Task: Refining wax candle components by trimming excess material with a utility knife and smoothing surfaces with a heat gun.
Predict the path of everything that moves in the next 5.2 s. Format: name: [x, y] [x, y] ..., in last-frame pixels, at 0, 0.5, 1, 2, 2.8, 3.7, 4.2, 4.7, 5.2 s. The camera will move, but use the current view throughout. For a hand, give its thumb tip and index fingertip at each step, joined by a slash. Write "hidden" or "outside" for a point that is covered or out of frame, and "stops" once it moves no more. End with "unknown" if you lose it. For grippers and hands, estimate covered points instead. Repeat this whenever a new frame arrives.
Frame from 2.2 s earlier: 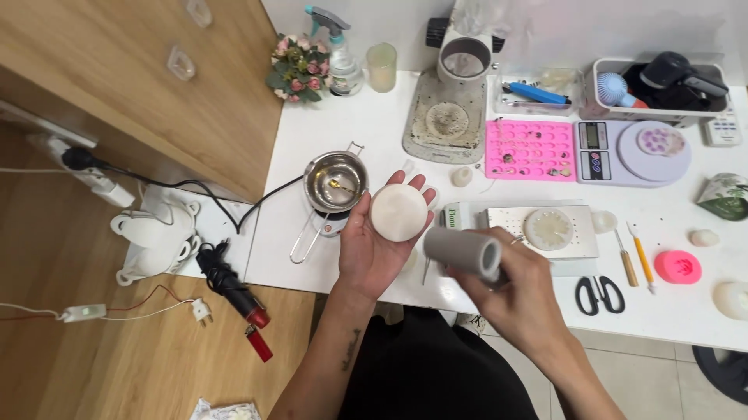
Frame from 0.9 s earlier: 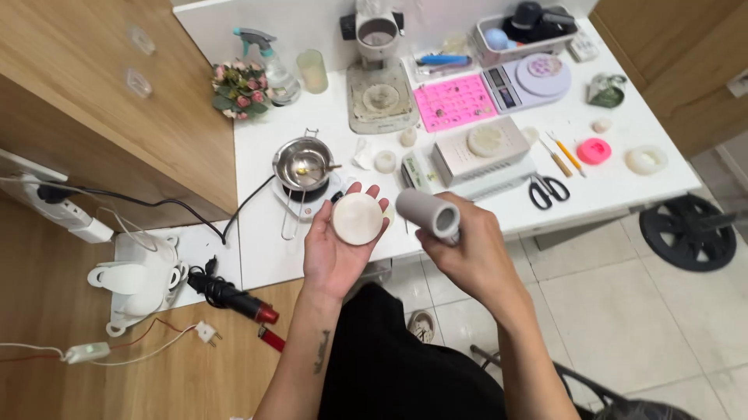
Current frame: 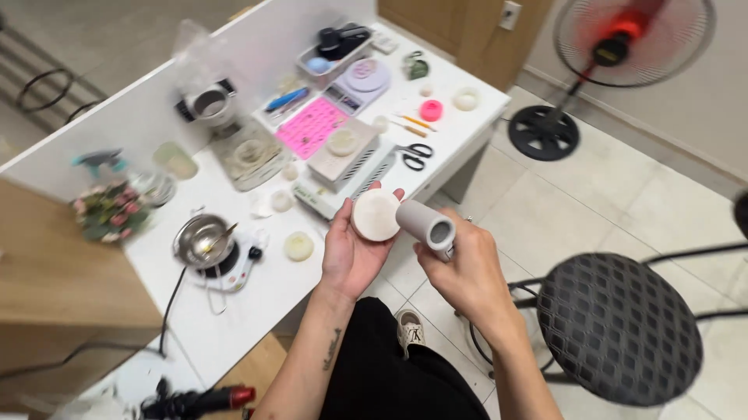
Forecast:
round white wax disc: [376, 215] [452, 229] [481, 238] [487, 245] [509, 265] [485, 262] [489, 269] [498, 253] [513, 259]
gray heat gun: [427, 226] [535, 256] [541, 289] [547, 289] [588, 303] [542, 298] [557, 301] [552, 321] [564, 308]
left hand: [348, 199]/[379, 182] [423, 202]/[465, 197] [451, 206]/[499, 215] [456, 215]/[503, 224] [483, 238]/[516, 246] [469, 234]/[497, 245] [470, 240]/[507, 254] [473, 229]/[507, 218] [486, 247]/[518, 226]
right hand: [414, 254]/[417, 229] [505, 273]/[515, 251] [510, 307]/[521, 286] [512, 302]/[526, 281] [534, 305]/[548, 281] [504, 307]/[521, 286] [513, 307]/[526, 290] [531, 330]/[545, 312] [504, 304]/[523, 284]

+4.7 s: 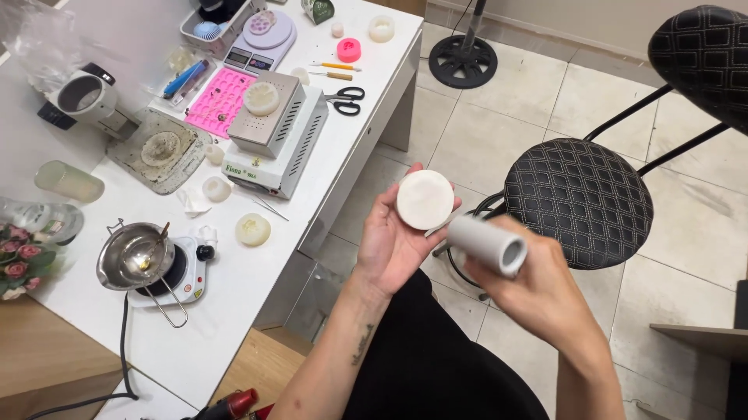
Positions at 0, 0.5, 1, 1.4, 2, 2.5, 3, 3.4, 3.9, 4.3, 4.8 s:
gray heat gun: [486, 244] [489, 226] [505, 230] [526, 217] [489, 246] [494, 234] [490, 234] [492, 232] [486, 232] [490, 232] [484, 240]
left hand: [395, 184]/[424, 165] [405, 194]/[437, 169] [439, 203]/[421, 167] [470, 225]/[425, 165] [385, 179]/[420, 159] [391, 184]/[425, 163] [386, 180]/[427, 163] [396, 183]/[426, 169] [392, 181]/[424, 164] [397, 183]/[427, 169] [384, 182]/[424, 170]
right hand: [471, 259]/[478, 238] [438, 243]/[450, 218] [463, 244]/[473, 223] [466, 227]/[474, 218] [464, 255]/[476, 234] [471, 252]/[481, 233] [466, 255]/[477, 236] [465, 250]/[477, 231] [462, 252]/[476, 234] [462, 251]/[476, 233] [466, 259]/[480, 238]

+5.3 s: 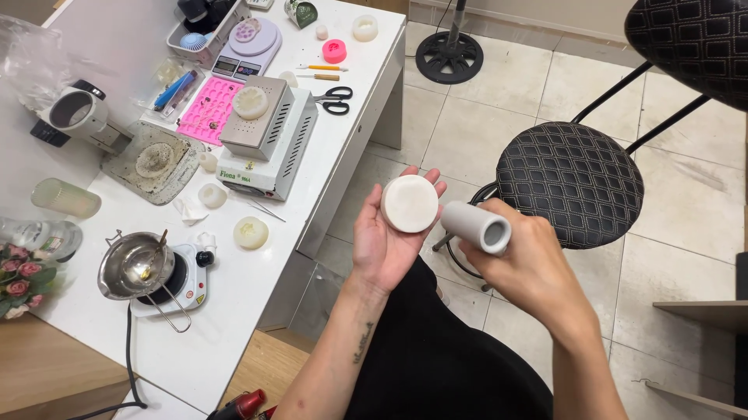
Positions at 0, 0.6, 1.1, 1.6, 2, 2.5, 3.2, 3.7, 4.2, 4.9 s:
gray heat gun: [476, 226] [473, 232] [465, 233] [469, 233] [469, 239] [461, 241] [463, 238] [451, 228] [461, 209] [454, 199]
left hand: [377, 185]/[417, 167] [393, 192]/[417, 165] [373, 181]/[414, 160] [379, 184]/[420, 170] [384, 186]/[423, 169] [385, 186]/[423, 170] [383, 185]/[420, 170] [383, 184]/[419, 169] [382, 180]/[419, 165] [375, 177]/[410, 162]
right hand: [457, 249]/[465, 232] [453, 251]/[464, 233] [447, 252]/[456, 230] [450, 250]/[459, 232] [452, 255]/[462, 234] [449, 259]/[458, 240] [455, 254]/[463, 238] [447, 247]/[452, 229] [453, 230]/[458, 213] [448, 223]/[454, 204]

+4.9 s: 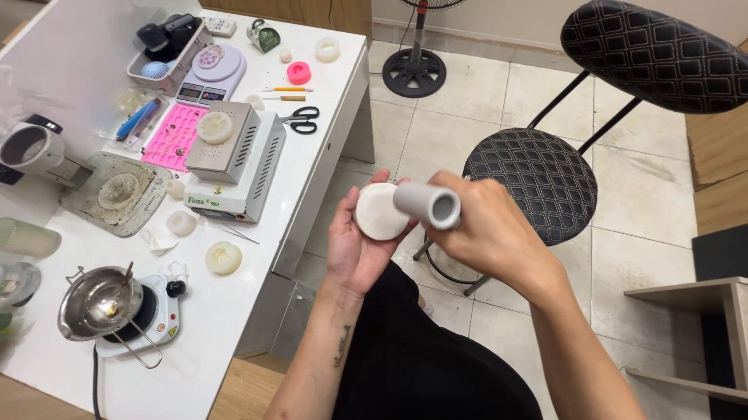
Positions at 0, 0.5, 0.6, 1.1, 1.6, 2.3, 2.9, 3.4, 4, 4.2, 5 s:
round white wax disc: [382, 211] [383, 212] [383, 213] [384, 214] [386, 218] [381, 222] [384, 223] [372, 218] [386, 223] [380, 226] [382, 216]
gray heat gun: [428, 204] [429, 208] [431, 207] [423, 212] [418, 212] [427, 228] [412, 239] [408, 240] [404, 234] [420, 229] [409, 235]
left hand: [353, 188]/[386, 172] [354, 189]/[388, 173] [354, 190]/[387, 174] [356, 191]/[391, 175] [360, 195]/[394, 179] [352, 200]/[385, 184] [356, 201]/[388, 186] [343, 197]/[377, 181] [364, 203]/[396, 189] [354, 205]/[385, 190] [348, 205]/[379, 188]
right hand: [424, 227]/[428, 209] [427, 228]/[429, 211] [431, 228]/[435, 212] [429, 238]/[427, 213] [423, 234]/[418, 206] [434, 247]/[436, 234] [421, 259]/[422, 240] [415, 261]/[410, 233] [415, 257]/[411, 232] [424, 253]/[420, 228] [419, 258]/[418, 239]

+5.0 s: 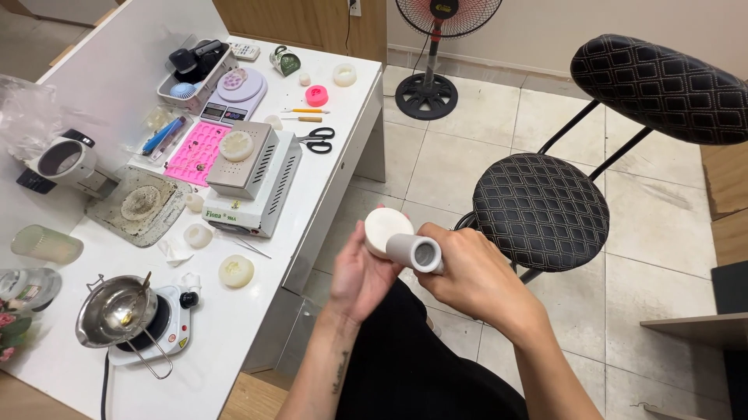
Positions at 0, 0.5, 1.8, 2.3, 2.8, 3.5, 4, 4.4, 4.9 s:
left hand: [356, 221]/[387, 205] [355, 230]/[397, 209] [342, 221]/[376, 199] [355, 227]/[376, 202] [364, 234]/[395, 207] [344, 223]/[384, 205] [356, 232]/[397, 211] [344, 223]/[399, 214] [365, 226]/[396, 218]

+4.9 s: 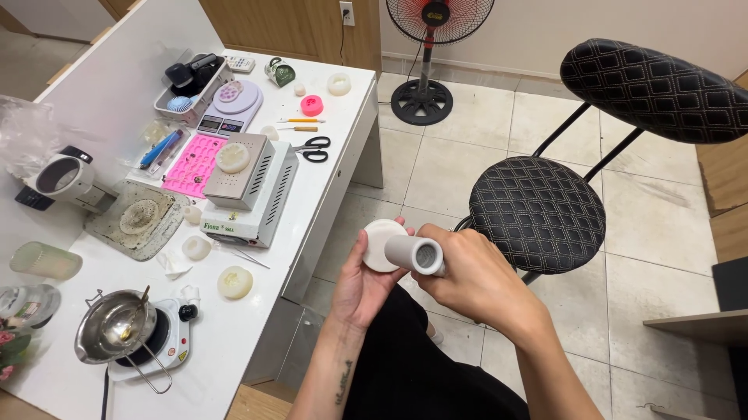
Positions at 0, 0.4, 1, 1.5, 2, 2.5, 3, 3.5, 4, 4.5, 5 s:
round white wax disc: [382, 244] [387, 241] [386, 235] [387, 234] [370, 254] [368, 264] [377, 259] stops
gray heat gun: [415, 254] [414, 255] [423, 252] [426, 252] [424, 266] [417, 268] [418, 267] [418, 261] [395, 282] [409, 274] [412, 270]
left hand: [358, 230]/[389, 221] [363, 229]/[394, 225] [361, 232]/[391, 219] [361, 232]/[390, 220] [344, 231]/[373, 242] [353, 227]/[379, 241] [360, 236]/[395, 227] [349, 231]/[388, 215] [354, 231]/[390, 221] [354, 231]/[377, 227] [361, 235]/[384, 236]
right hand: [417, 275]/[413, 248] [414, 277]/[417, 258] [424, 276]/[422, 254] [426, 276]/[428, 254] [420, 288]/[426, 268] [412, 294]/[414, 272] [416, 294]/[420, 273] [419, 289]/[421, 268] [409, 298]/[398, 273] [413, 297]/[410, 275] [424, 292]/[411, 258]

